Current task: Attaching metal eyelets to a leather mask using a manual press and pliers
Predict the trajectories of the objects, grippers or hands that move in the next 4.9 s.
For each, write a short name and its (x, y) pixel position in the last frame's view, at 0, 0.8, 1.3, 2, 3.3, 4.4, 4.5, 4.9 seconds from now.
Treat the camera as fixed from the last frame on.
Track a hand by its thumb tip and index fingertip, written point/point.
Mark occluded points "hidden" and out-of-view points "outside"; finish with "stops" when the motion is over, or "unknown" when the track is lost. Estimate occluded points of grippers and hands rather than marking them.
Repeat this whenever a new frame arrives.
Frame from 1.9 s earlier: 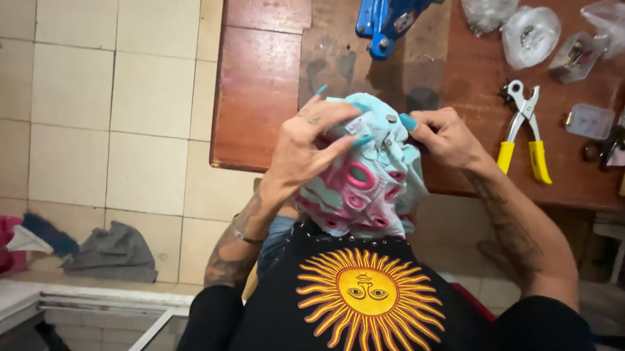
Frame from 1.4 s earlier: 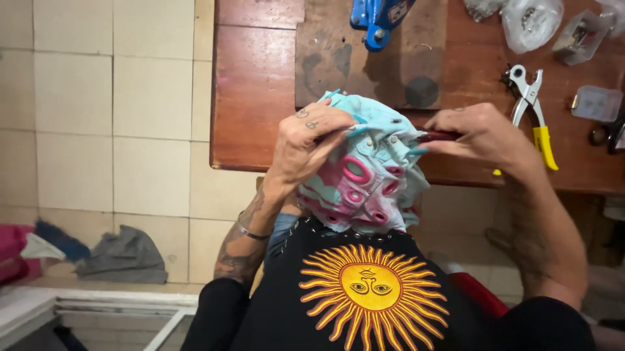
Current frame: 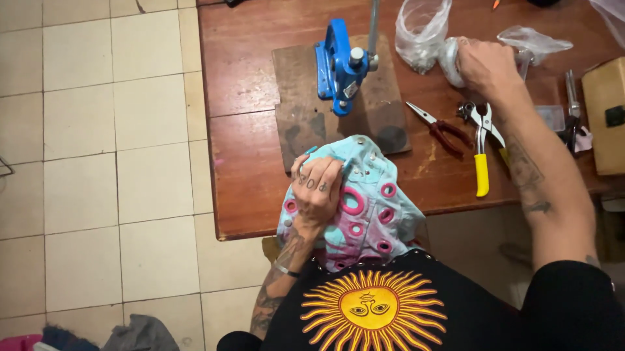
light blue and pink fabric piece with eyelets: (352, 203) (356, 205) (351, 209) (350, 213) (343, 207) (345, 227) stops
left hand: (338, 168)/(340, 163) (340, 168)/(342, 163) (336, 170)/(340, 166) (336, 171)/(340, 167) (341, 171)/(344, 165) (353, 182)/(361, 180) (355, 184)/(363, 181) (352, 185)/(354, 182)
right hand: (468, 50)/(468, 56) (478, 87)/(484, 90) (459, 60)/(462, 51) (451, 73)/(453, 72) (383, 153)/(376, 147) (370, 177)/(376, 181) (369, 174)/(372, 179) (362, 169)/(365, 174)

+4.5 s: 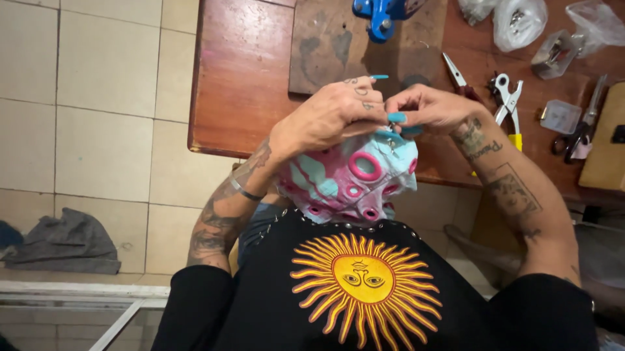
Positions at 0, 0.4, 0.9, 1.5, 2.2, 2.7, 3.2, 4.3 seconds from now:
light blue and pink fabric piece with eyelets: (352, 175) (355, 174) (358, 166) (355, 167) (363, 165) (372, 158) (364, 158) (364, 156)
left hand: (386, 127)/(393, 127) (378, 127)/(379, 125) (375, 147)/(378, 139) (370, 151)/(376, 137) (377, 140)/(373, 137) (394, 151)/(392, 154) (390, 155)/(386, 159) (392, 145)/(388, 148)
right hand: (391, 122)/(390, 129) (392, 113)/(390, 120) (397, 138)/(391, 141) (406, 145)/(398, 153) (407, 163)/(401, 169) (403, 166)/(399, 168) (401, 162)/(397, 166) (399, 161)/(389, 155)

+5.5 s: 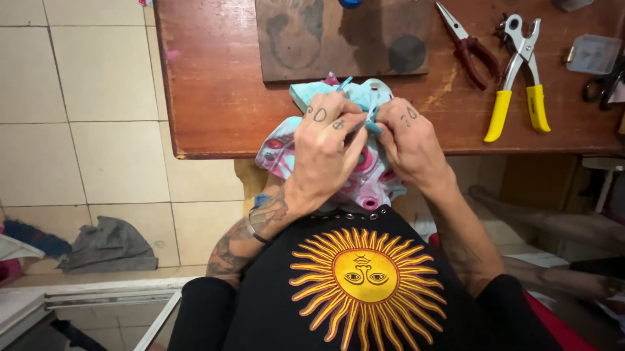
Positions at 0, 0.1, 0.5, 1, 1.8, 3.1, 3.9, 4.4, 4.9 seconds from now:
light blue and pink fabric piece with eyelets: (347, 151) (348, 150) (348, 147) (348, 148) (338, 150) (339, 155) (342, 157) (342, 154) (357, 175)
left hand: (365, 118)/(365, 118) (365, 114)/(364, 114) (369, 111)/(367, 109) (369, 118)/(368, 116) (369, 123)/(366, 124) (364, 126)/(361, 127) (353, 138)/(354, 141) (350, 139)/(354, 136) (342, 158)/(347, 156)
right hand: (373, 126)/(376, 124) (375, 120)/(377, 121) (376, 114)/(379, 114) (383, 134)/(386, 131) (386, 144)/(375, 130) (382, 144)/(374, 135) (371, 136)/(362, 137) (362, 135)/(356, 132) (375, 124)/(376, 122)

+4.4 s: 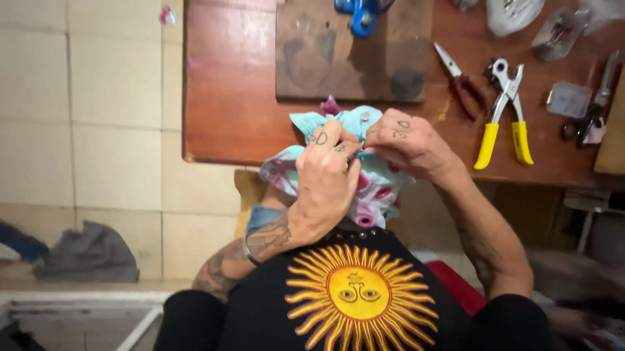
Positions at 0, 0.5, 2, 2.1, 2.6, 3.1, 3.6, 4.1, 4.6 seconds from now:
light blue and pink fabric piece with eyelets: (347, 166) (359, 185) (351, 183) (350, 163) (350, 129) (344, 122) (349, 107) (361, 107) (352, 117)
left hand: (355, 152)/(359, 150) (347, 168)/(352, 166) (354, 130)/(353, 131) (353, 81)/(374, 80) (342, 30)/(353, 37) outside/(337, 12) outside (344, 5)/(341, 17) (346, 16)/(333, 23)
right hand: (366, 150)/(360, 147) (379, 140)/(380, 139) (393, 98)/(397, 98) (401, 66)/(405, 70) (387, 30)/(391, 32) (385, 6)/(389, 20) outside outside (382, 14)/(383, 31)

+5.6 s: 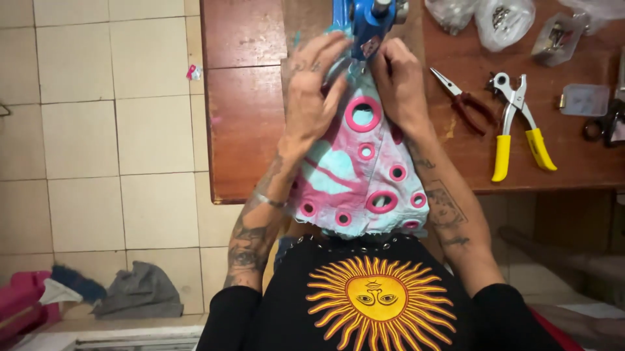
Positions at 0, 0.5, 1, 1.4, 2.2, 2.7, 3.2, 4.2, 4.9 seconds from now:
left hand: (347, 72)/(347, 38) (357, 71)/(361, 51) (358, 67)/(356, 57) (358, 70)/(356, 61) (361, 69)/(364, 59) (361, 67)/(363, 55) (329, 54)/(320, 26) (347, 91)/(345, 70) (352, 75)/(353, 61)
right hand: (376, 50)/(381, 67) (373, 50)/(375, 60) (373, 53)/(382, 73) (450, 17)/(446, 16) (371, 70)/(378, 81) (386, 53)/(388, 68) (381, 53)/(383, 69) (386, 31)/(385, 32) (379, 55)/(379, 67)

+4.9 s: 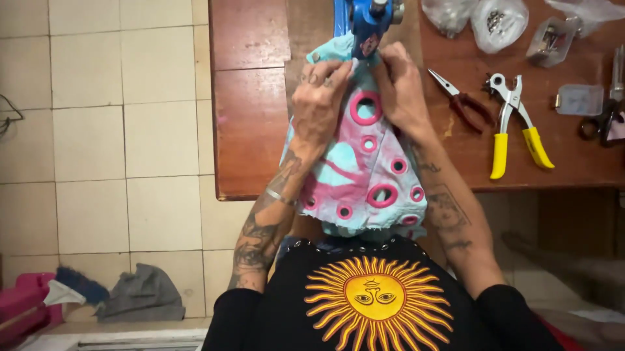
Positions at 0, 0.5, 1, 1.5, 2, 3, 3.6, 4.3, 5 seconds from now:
light blue and pink fabric piece with eyelets: (357, 148) (355, 152) (357, 155) (358, 152) (361, 153) (354, 157) (353, 149) (352, 157) (361, 208)
metal lever of the blue hand press: hidden hidden hidden hidden hidden (392, 64) outside hidden hidden
left hand: (349, 76)/(351, 63) (342, 83)/(347, 71) (355, 70)/(354, 55) (356, 71)/(356, 61) (355, 72)/(356, 63) (350, 75)/(352, 64) (345, 89)/(335, 30) (341, 102)/(341, 77) (361, 150)/(360, 147)
right hand: (375, 58)/(376, 69) (374, 60)/(382, 74) (371, 60)/(380, 74) (387, 57)/(387, 59) outside/(484, 13) (464, 122)/(437, 141) (379, 44)/(383, 31) (380, 82)/(385, 82) (384, 157)/(379, 154)

